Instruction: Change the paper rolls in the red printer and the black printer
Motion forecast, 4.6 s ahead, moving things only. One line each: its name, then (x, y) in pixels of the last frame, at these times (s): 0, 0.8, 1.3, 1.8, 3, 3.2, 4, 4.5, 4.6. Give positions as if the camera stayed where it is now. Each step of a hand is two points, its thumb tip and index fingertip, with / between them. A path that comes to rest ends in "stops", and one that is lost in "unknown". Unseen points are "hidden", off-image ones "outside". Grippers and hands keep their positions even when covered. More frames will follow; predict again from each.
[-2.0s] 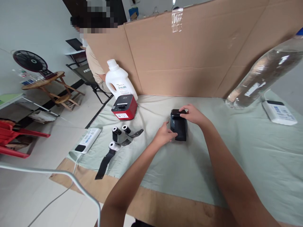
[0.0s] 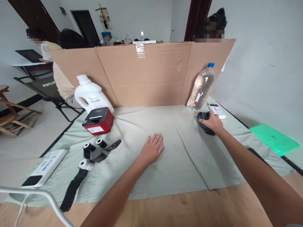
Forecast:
red printer with black lid: (98, 120) (98, 120) (102, 118) (151, 121) (153, 122) (153, 122) stops
left hand: (163, 147)/(163, 137) (81, 124)/(82, 122) (89, 120)/(92, 120) (142, 125)/(142, 122) (145, 130)/(147, 127) (143, 129)/(146, 126) (144, 131)/(146, 125) stops
right hand: (199, 119)/(207, 113) (123, 125)/(122, 120) (101, 127)/(106, 116) (153, 130)/(155, 117) (156, 132)/(161, 118) (156, 132)/(161, 118) (159, 131)/(159, 118) (153, 118)/(152, 120) (154, 119)/(152, 121)

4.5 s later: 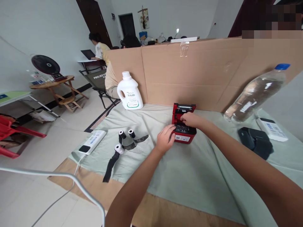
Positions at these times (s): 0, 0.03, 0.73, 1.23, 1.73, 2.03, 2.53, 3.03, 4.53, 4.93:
small black paper roll: (122, 136) (122, 136) (122, 136) (122, 136) (120, 134) (146, 116) (183, 122) (183, 124) hidden hidden
thin black paper roll: hidden hidden (157, 107) (138, 119) (136, 118) stops
left hand: (174, 134)/(177, 127) (174, 134)/(177, 127) (174, 133)/(176, 127) (176, 136)/(177, 128) (174, 133)/(176, 127) (174, 134)/(176, 128) (175, 134)/(179, 128) (175, 135)/(182, 132) (175, 135)/(178, 125) (177, 135)/(177, 121)
right hand: (183, 122)/(180, 123) (183, 123)/(181, 124) (158, 107)/(156, 103) (135, 117)/(133, 115) (120, 134)/(120, 130) (150, 118)/(147, 116) (185, 122)/(181, 119) (185, 116)/(184, 120) (192, 124)/(189, 115) (192, 124)/(190, 116)

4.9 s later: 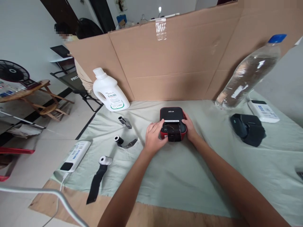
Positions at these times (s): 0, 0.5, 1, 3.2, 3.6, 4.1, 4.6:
black portable printer: (248, 129) (248, 129) (248, 129) (248, 129) (247, 129) (204, 123) (176, 131)
red printer with black lid: (173, 124) (172, 123) (172, 123) (115, 119) stops
thin black paper roll: (122, 120) (123, 119) (106, 136) (111, 147) stops
left hand: (167, 134)/(165, 118) (120, 120)/(125, 115) (103, 139)/(109, 133) (99, 119)/(101, 116) (79, 127)/(80, 119) (171, 159)/(174, 148) (173, 166)/(175, 152)
right hand: (182, 119)/(179, 110) (183, 118)/(180, 111) (182, 118)/(180, 110) (125, 128)/(126, 117) (236, 122)/(251, 108) (196, 124)/(213, 110) (167, 130)/(176, 119)

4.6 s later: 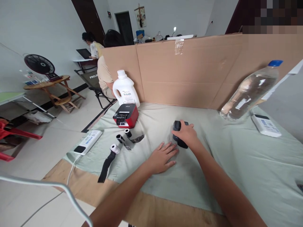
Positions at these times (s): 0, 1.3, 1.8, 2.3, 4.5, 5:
black portable printer: (181, 134) (181, 132) (182, 132) (181, 131) hidden (183, 127)
small black paper roll: (128, 133) (128, 133) (128, 133) (128, 133) (128, 133) (140, 123)
left hand: (176, 162)/(179, 151) (170, 134)/(173, 127) stops
right hand: (172, 131)/(181, 122) (187, 117)/(181, 115) (186, 116)/(181, 118) (186, 124)/(182, 119) (128, 128)/(130, 125) (142, 126)/(141, 121)

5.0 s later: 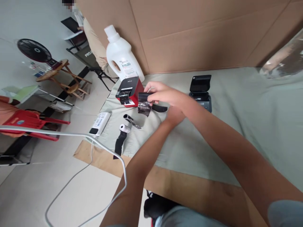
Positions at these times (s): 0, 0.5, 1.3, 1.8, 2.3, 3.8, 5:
black portable printer: (201, 98) (197, 105) (198, 106) (202, 104) (203, 102) (199, 104) (212, 97)
small black paper roll: (145, 98) (204, 84) (210, 80) (207, 91) hidden hidden hidden
left hand: (185, 108)/(188, 101) (183, 110)/(187, 106) (184, 109)/(184, 95) (192, 108)/(185, 94) (191, 106)/(187, 104) (203, 123)/(199, 131) (221, 151)/(225, 145)
right hand: (148, 102)/(146, 95) (208, 81)/(212, 81) (211, 79)/(209, 83) (214, 90)/(213, 94) unknown

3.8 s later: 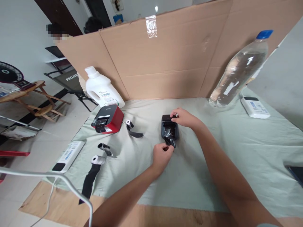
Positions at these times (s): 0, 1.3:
black portable printer: (169, 129) (178, 123)
left hand: (172, 147)/(170, 155) (189, 173)/(192, 165)
right hand: (173, 120)/(170, 118) (171, 125)/(177, 113)

